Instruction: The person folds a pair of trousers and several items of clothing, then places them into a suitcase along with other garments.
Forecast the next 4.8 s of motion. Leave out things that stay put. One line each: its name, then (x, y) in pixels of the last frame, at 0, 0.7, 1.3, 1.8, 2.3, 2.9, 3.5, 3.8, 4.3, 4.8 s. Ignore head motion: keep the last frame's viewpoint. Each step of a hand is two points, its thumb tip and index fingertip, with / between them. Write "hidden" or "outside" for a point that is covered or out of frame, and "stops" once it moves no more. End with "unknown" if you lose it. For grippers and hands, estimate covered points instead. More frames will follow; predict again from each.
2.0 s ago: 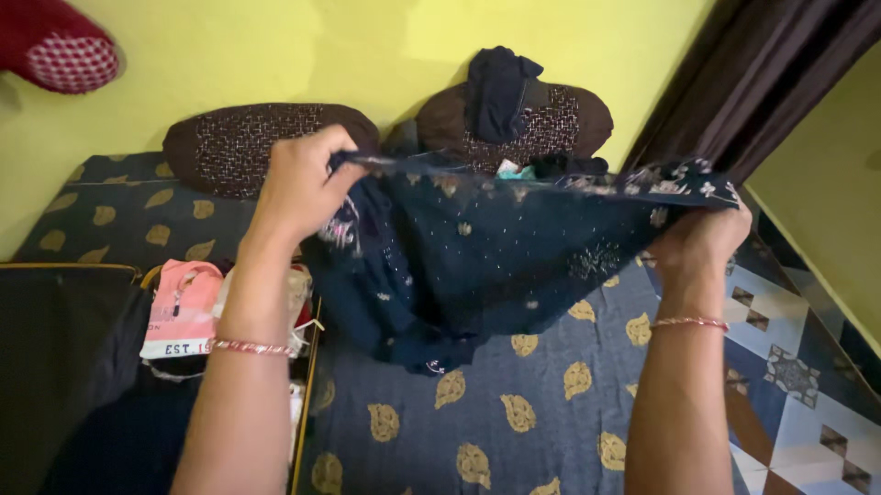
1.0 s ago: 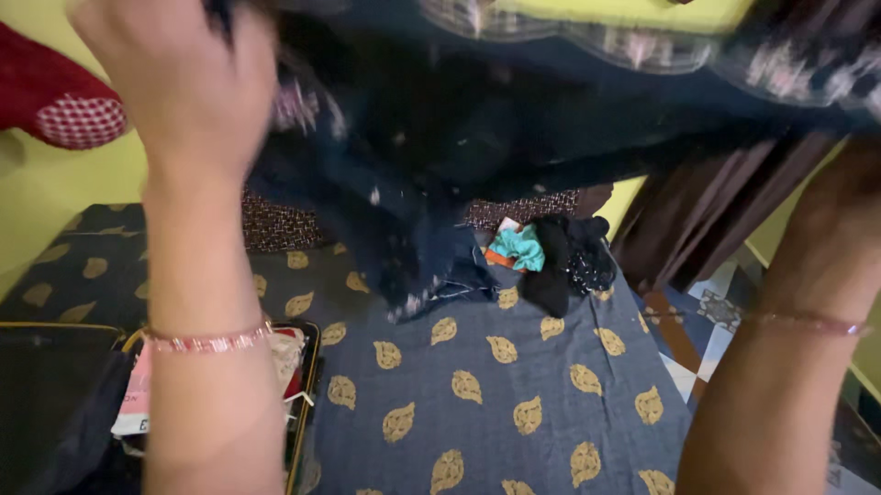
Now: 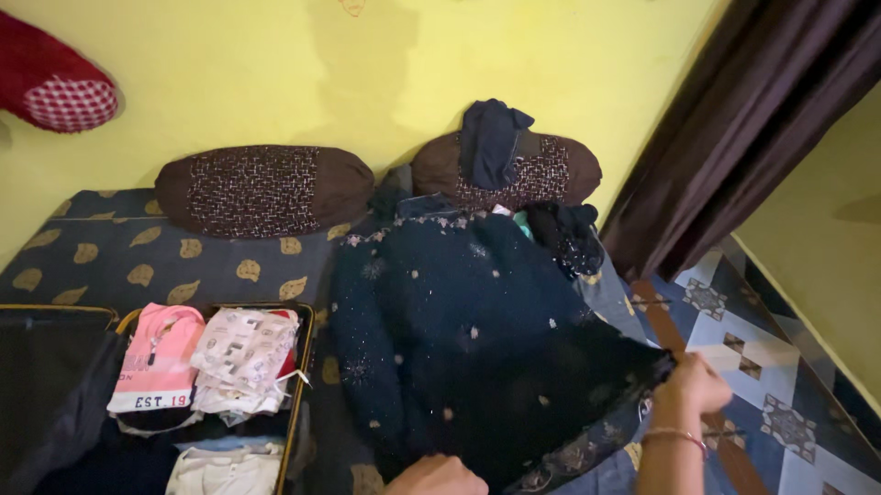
dark teal embroidered cloth: (475, 344) (448, 331) (468, 367) (475, 369) (462, 351) (471, 370) (482, 370) (477, 370) (441, 289) (419, 280)
left hand: outside (518, 377)/(516, 374) (514, 340)/(510, 324) (512, 342)/(505, 330) (543, 363)/(549, 353) (535, 323)/(515, 316) (533, 296)/(521, 291) (543, 289)/(527, 285) (411, 131)/(412, 141) (285, 117)/(276, 129)
right hand: (687, 351)/(691, 350) (563, 320)/(555, 281) (536, 343)/(538, 344) (565, 324)/(560, 323) (557, 329)/(540, 306) (532, 339)/(524, 316) (528, 333)/(546, 319) (514, 341)/(529, 326) (536, 351)/(537, 351) (557, 347)/(590, 330)

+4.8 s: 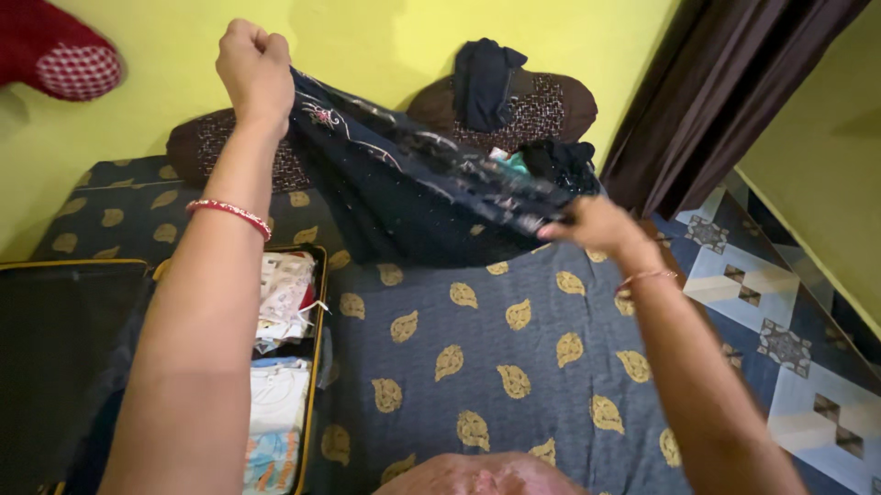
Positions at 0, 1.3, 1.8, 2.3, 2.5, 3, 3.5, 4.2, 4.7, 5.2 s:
dark teal embroidered cloth: (413, 186) (451, 149) (454, 204) (424, 84) (428, 121) (436, 289) (443, 330) (445, 323) (445, 330) (443, 332)
left hand: (274, 39)/(268, 51) (280, 38)/(271, 22) (349, 86)/(357, 69) (254, 27)/outside (260, 112)/(277, 76) (394, 393)/(394, 386) outside/(406, 488) (408, 357)/(393, 341) (393, 348)/(376, 343) (374, 361)/(365, 361)

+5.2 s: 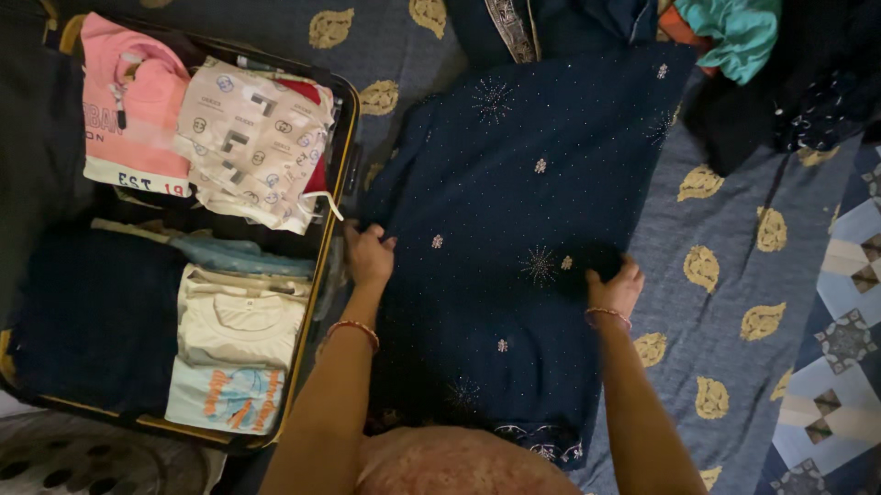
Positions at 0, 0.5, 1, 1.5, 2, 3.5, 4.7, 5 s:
dark teal embroidered cloth: (502, 247) (517, 257) (514, 283) (589, 400) outside (551, 291) (513, 294) (517, 286)
left hand: (391, 241)/(380, 233) (419, 240)/(407, 233) (392, 238)/(395, 246) (400, 280)/(404, 248) (461, 335)/(448, 296) (399, 337)/(385, 318) (397, 410)/(378, 379) (401, 377)/(378, 345)
right hand: (591, 276)/(627, 257) (586, 283)/(605, 277) (640, 308)/(642, 304) outside outside (694, 384)/(695, 374) (600, 433)/(615, 419) (620, 417)/(626, 404)

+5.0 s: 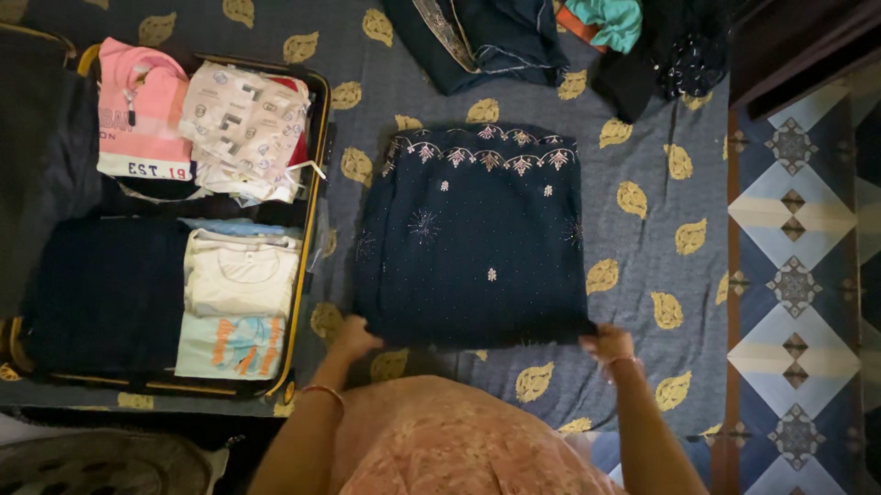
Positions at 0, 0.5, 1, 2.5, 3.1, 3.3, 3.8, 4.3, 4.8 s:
dark teal embroidered cloth: (472, 241) (481, 192) (473, 161) (496, 289) (480, 209) (476, 202) (478, 198) (441, 191) (438, 186)
left hand: (386, 339)/(363, 317) (372, 188)/(349, 176) (398, 162)/(391, 134) (403, 250)/(403, 231) (434, 197)/(442, 190) (414, 225)/(420, 206) (407, 245)/(402, 229) (414, 283)/(418, 276) (434, 234)/(436, 216)
right hand: (578, 334)/(582, 325) (600, 195)/(610, 186) (566, 168)/(578, 143) (618, 252)/(616, 239) (579, 224)/(579, 207) (559, 258)/(574, 243) (562, 249)/(584, 237) (489, 205)/(508, 166) (457, 227)/(474, 195)

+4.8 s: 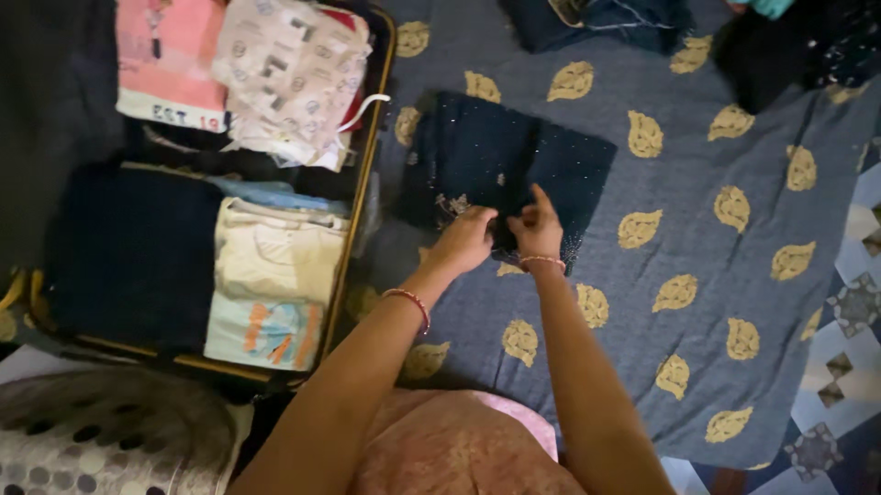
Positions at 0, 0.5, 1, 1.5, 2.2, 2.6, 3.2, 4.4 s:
dark teal embroidered cloth: (502, 172) (499, 169) (468, 140) (468, 156) (558, 191) (624, 272) (613, 290) (249, 317)
left hand: (489, 233)/(494, 211) (512, 197)/(501, 175) (422, 151)/(404, 146) (441, 181)/(428, 174) (542, 182)/(558, 174) (545, 268)/(558, 232) (486, 320)/(479, 252) (228, 378)/(179, 375)
right hand: (514, 222)/(542, 188) (551, 215)/(587, 189) (426, 176)/(448, 134) (479, 203)/(495, 194) (591, 199)/(549, 173) (751, 242)/(676, 177) (771, 258)/(668, 182) (304, 236)/(300, 203)

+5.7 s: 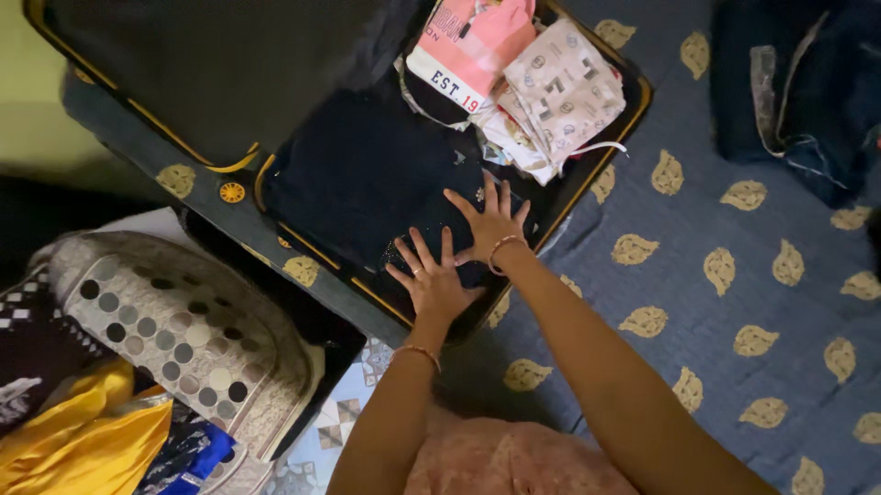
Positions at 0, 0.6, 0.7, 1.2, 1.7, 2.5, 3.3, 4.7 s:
dark teal embroidered cloth: (454, 227) (494, 255) stops
dark teal trousers with silver trim: (798, 96) (798, 96) (798, 96) (798, 96) (798, 96) (798, 96) (801, 140) (732, 226)
left hand: (486, 291)/(442, 227) (578, 293)/(582, 248) (617, 312)/(630, 270) (764, 375)/(793, 348) (852, 346)/(877, 316) (830, 198)/(854, 183) outside outside
right hand: (457, 267)/(447, 192) (591, 299)/(596, 253) (638, 319)/(648, 276) (770, 383)/(805, 351) (831, 331)/(869, 306) (835, 246)/outside outside outside

